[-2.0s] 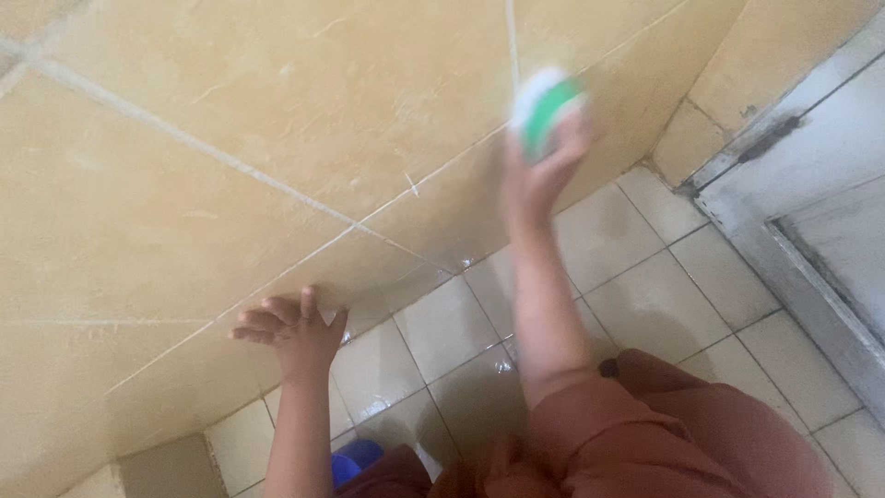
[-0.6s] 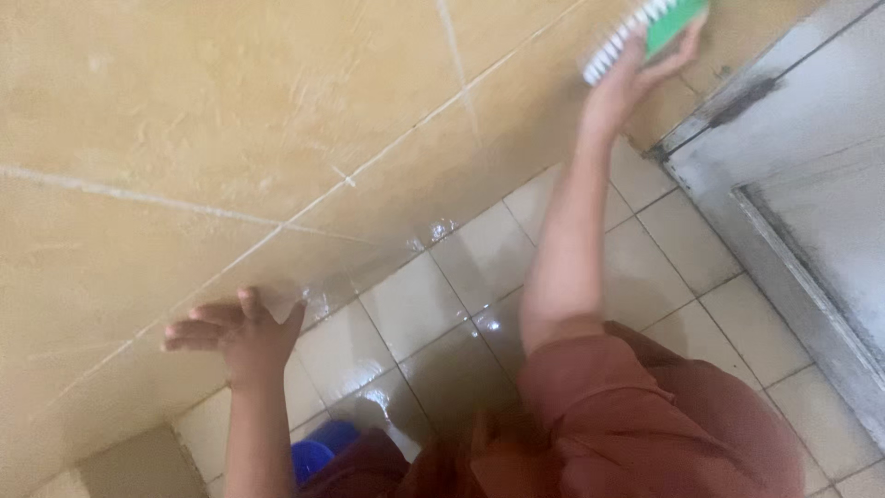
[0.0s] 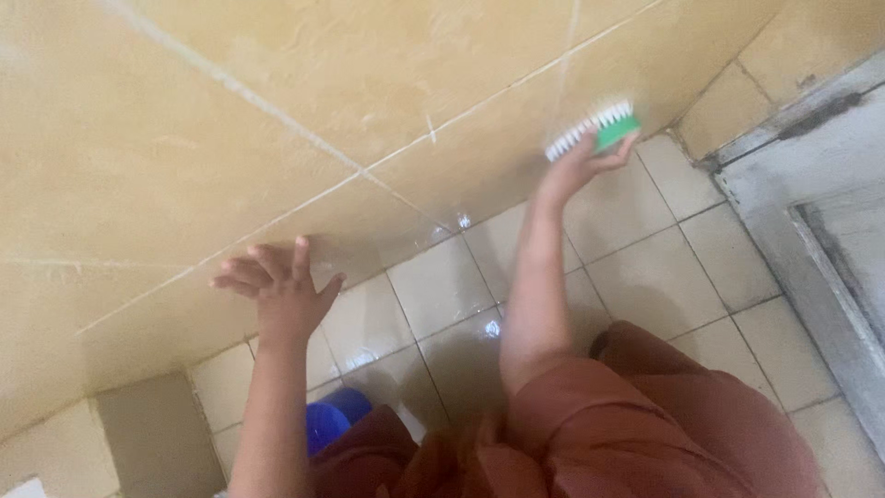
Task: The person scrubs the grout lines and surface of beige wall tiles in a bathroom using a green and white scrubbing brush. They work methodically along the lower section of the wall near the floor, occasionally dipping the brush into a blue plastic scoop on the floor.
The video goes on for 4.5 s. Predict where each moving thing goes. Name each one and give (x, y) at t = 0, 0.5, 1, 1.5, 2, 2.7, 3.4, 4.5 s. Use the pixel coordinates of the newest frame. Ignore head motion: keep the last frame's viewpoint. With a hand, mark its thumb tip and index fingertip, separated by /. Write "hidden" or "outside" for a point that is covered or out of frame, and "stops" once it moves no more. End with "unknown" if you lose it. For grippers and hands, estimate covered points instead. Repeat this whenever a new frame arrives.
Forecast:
green and white scrubbing brush: (597, 133) (557, 165) (579, 142) (645, 66) (672, 76) (583, 146) (510, 175) (364, 225)
left hand: (339, 279)/(303, 238) (322, 276)/(288, 245) (325, 269)/(270, 242) (329, 269)/(265, 259) (327, 269)/(261, 262) (351, 266)/(280, 236) (293, 285)/(251, 251) (238, 305)/(184, 334)
right hand: (583, 130)/(630, 133) (568, 149)/(596, 156) (584, 133)/(615, 141) (633, 63)/(692, 53) (679, 72)/(715, 71) (590, 144)/(615, 149) (526, 168)/(542, 176) (394, 232)/(365, 242)

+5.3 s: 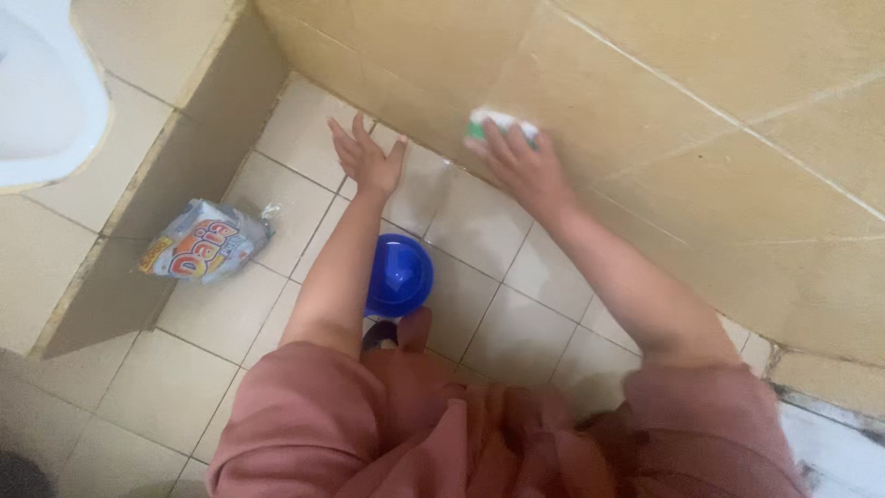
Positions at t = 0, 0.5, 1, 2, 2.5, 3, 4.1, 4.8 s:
green and white scrubbing brush: (501, 131) (540, 181) (484, 147) outside (389, 52) (400, 106) (444, 91) (599, 152)
left hand: (405, 142)/(354, 114) (371, 145)/(323, 126) (366, 143)/(322, 127) (349, 141)/(311, 130) (359, 146)/(321, 134) (355, 143)/(320, 132) (375, 132)/(340, 118) (527, 114)/(501, 59)
right hand: (513, 174)/(482, 150) (546, 206)/(514, 191) (491, 170)/(466, 154) outside (413, 86)/(374, 66) (411, 129)/(374, 110) (471, 120)/(427, 99) (613, 170)/(583, 154)

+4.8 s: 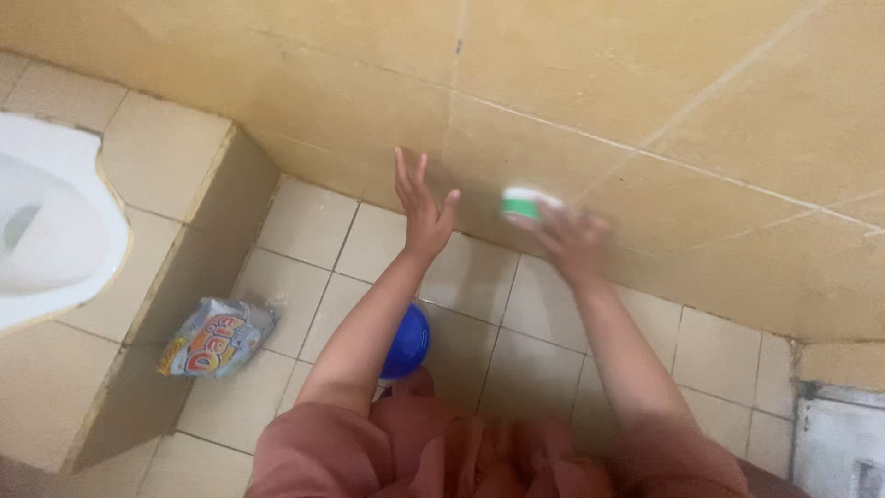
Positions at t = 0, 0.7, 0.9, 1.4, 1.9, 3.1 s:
green and white scrubbing brush: (531, 206) (726, 255) (649, 214) (849, 281) (646, 203) outside
left hand: (457, 189)/(422, 153) (528, 237)/(534, 192) (527, 241)/(530, 192) (530, 246)/(531, 193) (537, 243)/(524, 183) (541, 260)/(565, 203)
right hand: (550, 218)/(515, 212) (677, 245)/(734, 261) (610, 228)/(646, 234) (802, 270)/(881, 307) (617, 219)/(651, 216) outside

